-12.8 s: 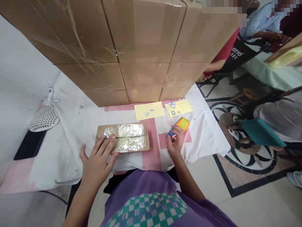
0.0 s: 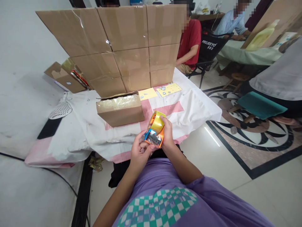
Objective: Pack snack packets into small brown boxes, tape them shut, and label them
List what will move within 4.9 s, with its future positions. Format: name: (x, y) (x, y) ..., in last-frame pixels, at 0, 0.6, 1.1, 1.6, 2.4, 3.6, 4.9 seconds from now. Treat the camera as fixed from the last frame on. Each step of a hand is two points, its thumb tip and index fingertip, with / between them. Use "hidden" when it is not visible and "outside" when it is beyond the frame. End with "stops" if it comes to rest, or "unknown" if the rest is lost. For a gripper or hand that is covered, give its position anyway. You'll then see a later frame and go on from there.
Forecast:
orange and blue tape dispenser: (155, 130) (154, 132) (164, 115) (170, 102) (170, 98) stops
strip of clear tape: hidden hidden (137, 150) (137, 142) (135, 133) (95, 103) (104, 106)
left hand: (153, 144)/(146, 131) (153, 147)/(144, 134) (136, 144)/(134, 136) (132, 136)/(127, 131) (130, 133)/(126, 127) (103, 108)/(99, 100) (97, 113)/(104, 110)
right hand: (161, 116)/(156, 119) (160, 118)/(156, 122) (169, 105)/(167, 107) (171, 100)/(176, 98) (141, 113)/(141, 115) (80, 95)/(55, 81) (103, 101)/(92, 91)

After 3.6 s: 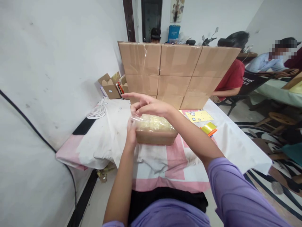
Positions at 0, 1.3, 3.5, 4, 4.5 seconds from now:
small brown cardboard box: (156, 130) (156, 131) (157, 122) stops
small white label sticker: hidden hidden (203, 106) (177, 120) (175, 125)
left hand: (138, 123)/(136, 114) (133, 128)/(138, 126) (137, 130)/(136, 123) unknown
right hand: (137, 114)/(121, 98) (140, 117)/(133, 105) (202, 104)/(204, 106) (178, 116)/(178, 121) (177, 122)/(175, 126)

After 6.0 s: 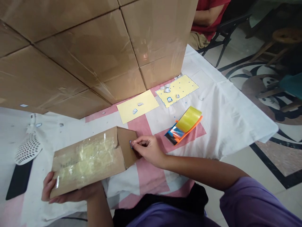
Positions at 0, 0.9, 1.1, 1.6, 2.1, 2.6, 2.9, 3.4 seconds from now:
small brown cardboard box: (93, 162) (93, 158) (92, 158) (92, 158) (92, 158) stops
small white label sticker: (131, 144) (131, 139) stops
right hand: (130, 143)/(132, 148) (137, 146)/(132, 139) (136, 146)/(132, 145) (136, 148)/(132, 144) (135, 150)/(129, 138) (133, 150)/(129, 136) (134, 147)/(131, 145) (130, 140)/(133, 142)

